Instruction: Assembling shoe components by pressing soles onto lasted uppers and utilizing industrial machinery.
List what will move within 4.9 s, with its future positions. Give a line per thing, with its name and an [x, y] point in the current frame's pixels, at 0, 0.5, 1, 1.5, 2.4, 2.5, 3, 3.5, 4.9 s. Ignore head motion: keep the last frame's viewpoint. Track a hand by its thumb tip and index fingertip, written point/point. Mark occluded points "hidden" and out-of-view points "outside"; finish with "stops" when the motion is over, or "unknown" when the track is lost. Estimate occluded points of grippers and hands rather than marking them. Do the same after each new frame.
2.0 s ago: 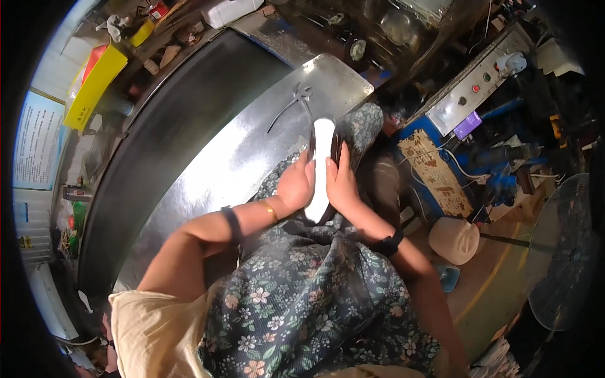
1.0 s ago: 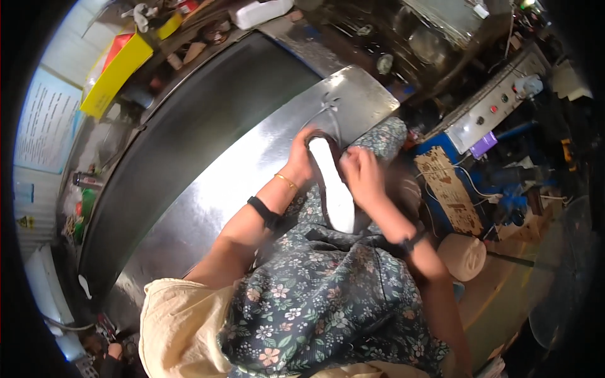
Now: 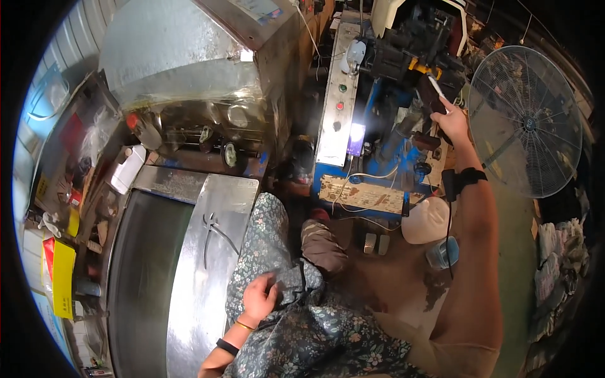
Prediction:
dark brown lasted shoe with white insole: [434, 96] [430, 100] [424, 86] [426, 76] [428, 77] [428, 78] [427, 74] [431, 73] [237, 287]
left hand: [275, 287]/[272, 277] [274, 285]/[272, 277] [275, 285]/[273, 279] [273, 284]/[272, 278] [274, 283]/[273, 280] [274, 284]/[272, 280] [274, 283]/[273, 279] [275, 284]/[274, 279] [243, 274]/[243, 261]
right hand: [434, 116]/[441, 96] [418, 122]/[427, 103] [414, 104]/[422, 87] [418, 91]/[426, 76] [419, 90]/[428, 75] [421, 88]/[428, 72] [421, 82]/[429, 68] [422, 80]/[431, 69] [279, 260]/[263, 250]

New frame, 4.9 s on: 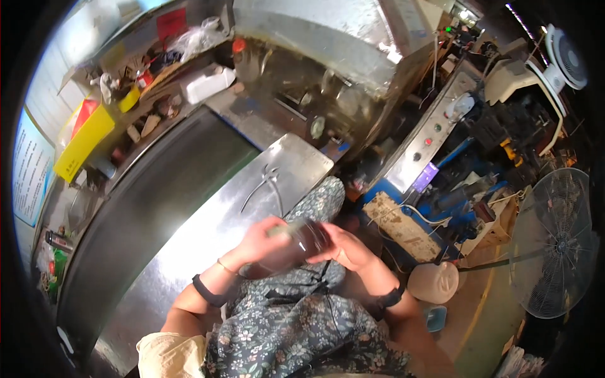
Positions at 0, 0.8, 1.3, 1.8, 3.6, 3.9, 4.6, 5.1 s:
dark brown lasted shoe with white insole: [288, 248] [291, 99] stops
dark brown lasted shoe with white insole: hidden hidden hidden hidden hidden hidden [105, 293] [102, 265]
left hand: [282, 237]/[285, 226] [232, 221]/[228, 207] [205, 168]/[187, 100] unknown
right hand: [329, 243]/[312, 227] [275, 131]/[283, 123] [352, 274]/[350, 269] [348, 275]/[346, 272] unknown

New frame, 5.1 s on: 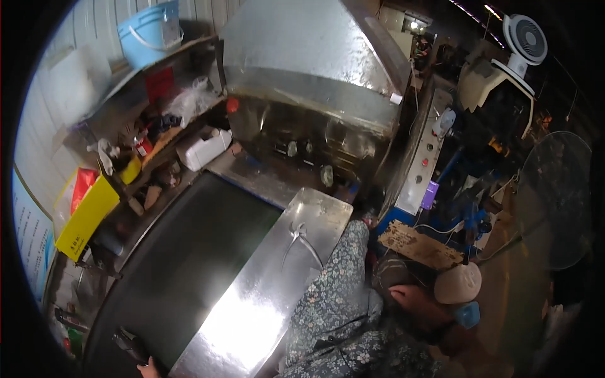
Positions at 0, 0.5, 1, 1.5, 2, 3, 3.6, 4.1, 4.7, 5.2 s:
dark brown lasted shoe with white insole: [131, 346] [236, 280] [391, 301] [383, 297] [361, 288] [342, 289] [344, 289] [345, 288] [439, 207] [499, 174]
left hand: [153, 361]/[142, 364] [261, 286]/[257, 271] [375, 251]/[386, 259] [381, 282]/[372, 248] [358, 260]/[353, 246] [332, 261]/[323, 271] [319, 245]/[325, 269] [330, 244]/[339, 251] [341, 293]/[340, 287] [347, 302]/[350, 294]
right hand: [393, 293]/[391, 289] [360, 252]/[358, 230] [393, 290]/[393, 263] [380, 271]/[376, 266] [376, 266]/[367, 274] [343, 278]/[353, 263] [363, 251]/[351, 262] [348, 242]/[345, 246] [447, 232]/[450, 213] [496, 177]/[500, 169]

